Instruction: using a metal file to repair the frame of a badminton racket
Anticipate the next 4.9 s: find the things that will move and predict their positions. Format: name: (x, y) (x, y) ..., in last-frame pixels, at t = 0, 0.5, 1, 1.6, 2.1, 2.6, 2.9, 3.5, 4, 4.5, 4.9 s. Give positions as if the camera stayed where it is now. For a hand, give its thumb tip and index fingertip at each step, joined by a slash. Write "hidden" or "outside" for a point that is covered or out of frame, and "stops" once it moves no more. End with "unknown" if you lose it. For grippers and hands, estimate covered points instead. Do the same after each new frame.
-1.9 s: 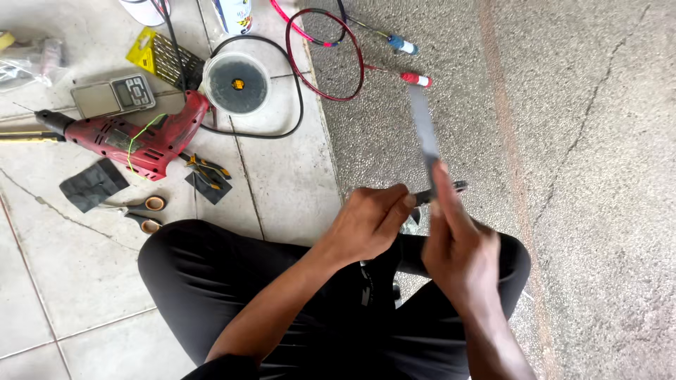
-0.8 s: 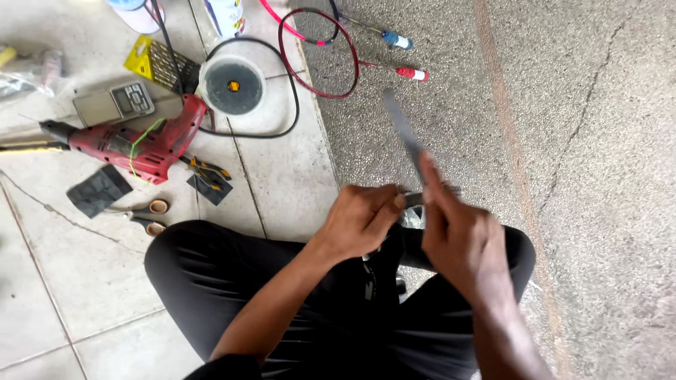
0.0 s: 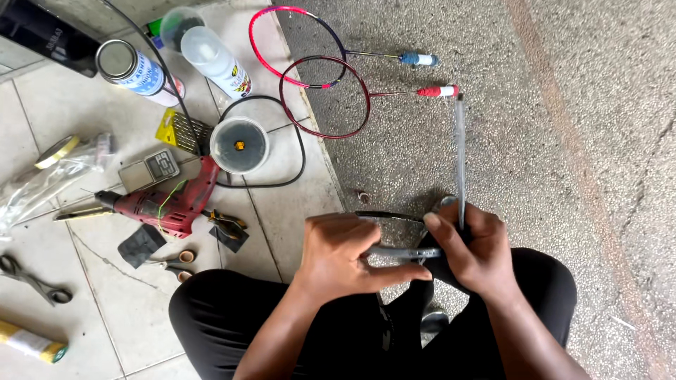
flat metal file with blue handle: (461, 179) (463, 183) (473, 182) (460, 188) (449, 194) (445, 197) (444, 198) (448, 196) (446, 201) (458, 197) (474, 188)
black badminton racket with white and orange marks: (401, 234) (388, 232) (389, 238) (382, 246) (379, 248) (379, 249) (378, 251) (379, 250) (378, 251) (382, 250) (385, 250)
left hand: (425, 273)/(368, 258) (423, 251)/(357, 263) (389, 240)/(357, 271) (383, 267)/(346, 286) (381, 274)/(343, 290) (377, 274)/(344, 295) (380, 277)/(339, 293) (376, 273)/(346, 295) (380, 279)/(350, 287) (378, 273)/(357, 288) (417, 282)/(361, 281)
right hand: (428, 218)/(437, 237) (426, 228)/(445, 248) (433, 227)/(444, 245) (426, 228)/(439, 254) (419, 233)/(431, 259) (417, 235)/(429, 262) (417, 235)/(428, 261) (419, 233)/(431, 262) (418, 235)/(429, 263) (426, 233)/(438, 262) (432, 229)/(445, 255)

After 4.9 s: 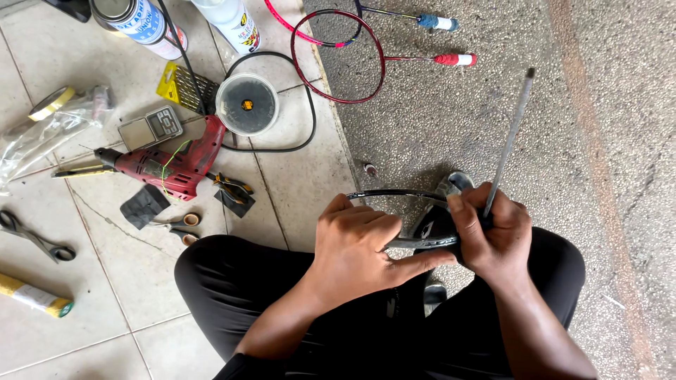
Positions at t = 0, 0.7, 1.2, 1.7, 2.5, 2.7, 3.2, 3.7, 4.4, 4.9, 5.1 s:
flat metal file with blue handle: (505, 155) (453, 187) (451, 186) (457, 183) (463, 171) (472, 165) (484, 153) stops
black badminton racket with white and orange marks: (407, 216) (402, 236) (411, 240) (410, 239) (420, 235) (434, 231) (430, 228) (433, 229) stops
left hand: (445, 249)/(382, 246) (394, 269)/(382, 283) (399, 266)/(385, 281) (397, 265)/(384, 271) (413, 262)/(399, 275) (425, 255)/(416, 257) (416, 244)/(411, 253) (412, 243)/(404, 253) (419, 242)/(413, 239) (427, 246)/(408, 245) (413, 242)/(412, 251)
right hand: (455, 197)/(466, 225) (426, 221)/(450, 245) (428, 222)/(448, 240) (430, 221)/(452, 244) (435, 214)/(456, 232) (443, 208)/(459, 226) (451, 198)/(465, 219) stops

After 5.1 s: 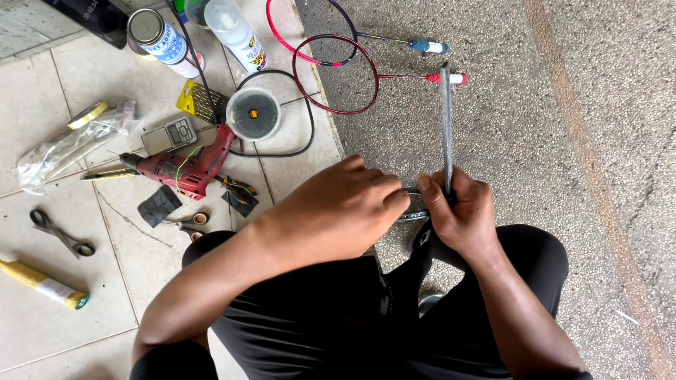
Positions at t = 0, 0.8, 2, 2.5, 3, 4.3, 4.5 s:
flat metal file with blue handle: (448, 140) (455, 138) (346, 179) (338, 199) (341, 213) (281, 199) (281, 199)
black badminton racket with white and orange marks: (412, 205) (389, 200) (361, 193) (357, 203) stops
left hand: (384, 208)/(383, 215) (366, 155)/(385, 136) (292, 131)/(302, 111) (299, 144)/(309, 125) (309, 149)/(319, 147) (361, 176)/(362, 185) (361, 177)/(361, 188)
right hand: (422, 181)/(434, 198) (428, 177)/(438, 196) (334, 204)/(353, 211) (338, 225)/(344, 224) (348, 224)/(366, 224) (363, 182)/(377, 134) (363, 184)/(371, 136)

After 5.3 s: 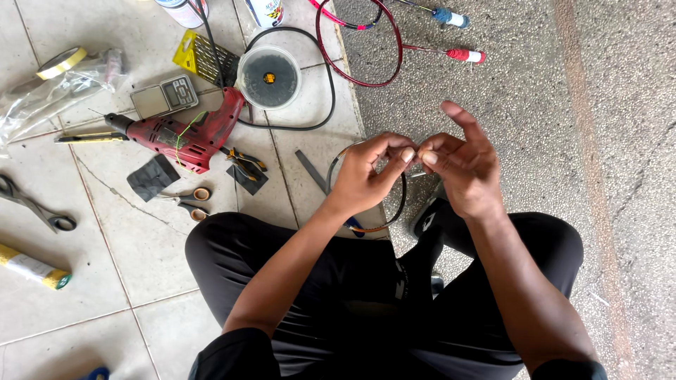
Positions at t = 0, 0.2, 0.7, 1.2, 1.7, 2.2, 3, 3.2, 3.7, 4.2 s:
left hand: (412, 152)/(418, 150) (411, 149)/(419, 146) (395, 146)/(402, 144) (370, 121)/(387, 92) (346, 117)/(408, 100) (425, 172)/(443, 130) (415, 153)/(410, 95) (418, 160)/(423, 103) (423, 184)/(437, 123) (423, 192)/(435, 125)
right hand: (426, 157)/(445, 104) (424, 154)/(451, 104) (412, 157)/(452, 107) (444, 133)/(450, 110) (443, 117)/(472, 79) (455, 109)/(405, 101) (422, 163)/(411, 130) (419, 170)/(411, 137) (421, 186)/(415, 161) (420, 193)/(416, 169)

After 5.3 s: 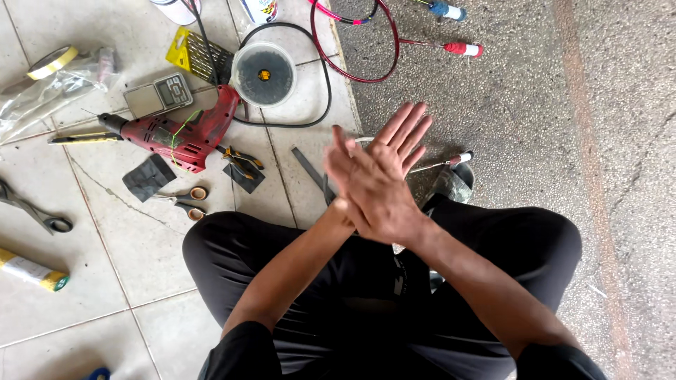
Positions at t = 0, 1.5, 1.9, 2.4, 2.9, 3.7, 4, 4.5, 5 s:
left hand: (338, 126)/(413, 105) (431, 163)/(391, 102) (427, 155)/(398, 98) (418, 133)/(399, 95) (348, 126)/(406, 97) (328, 106)/(399, 84) (350, 120)/(426, 105) (370, 129)/(425, 109) (367, 104)/(423, 82)
right hand: (334, 202)/(326, 159) (484, 152)/(407, 83) (526, 123)/(442, 72) (484, 131)/(408, 77) (372, 119)/(389, 76) (372, 109)/(393, 58) (426, 73)/(455, 31) (375, 109)/(414, 52) (340, 175)/(345, 116)

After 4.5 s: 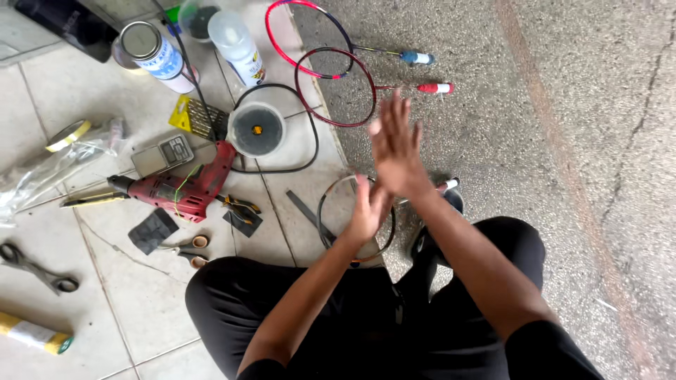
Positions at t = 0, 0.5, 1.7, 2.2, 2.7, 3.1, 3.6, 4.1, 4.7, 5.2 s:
flat metal file with blue handle: (320, 227) (320, 227) (320, 227) (320, 227) (320, 227) (316, 229) (355, 211) (405, 199) (388, 204) (412, 145)
left hand: (354, 169)/(401, 147) (348, 148)/(394, 126) (350, 134)/(352, 112) (329, 122)/(328, 102) (270, 144)/(282, 128) (255, 145)/(276, 180) (250, 142)/(273, 162) (234, 144)/(263, 148) (235, 138)/(257, 145) (255, 124)/(274, 139)
right hand: (358, 149)/(386, 99) (329, 213)/(328, 161) (408, 162)/(391, 119) (407, 173)/(381, 121) (372, 169)/(364, 163) (333, 256)/(350, 237) (373, 219)/(385, 209) (421, 191)/(412, 189) (408, 189)/(404, 188) (421, 166)/(429, 154)

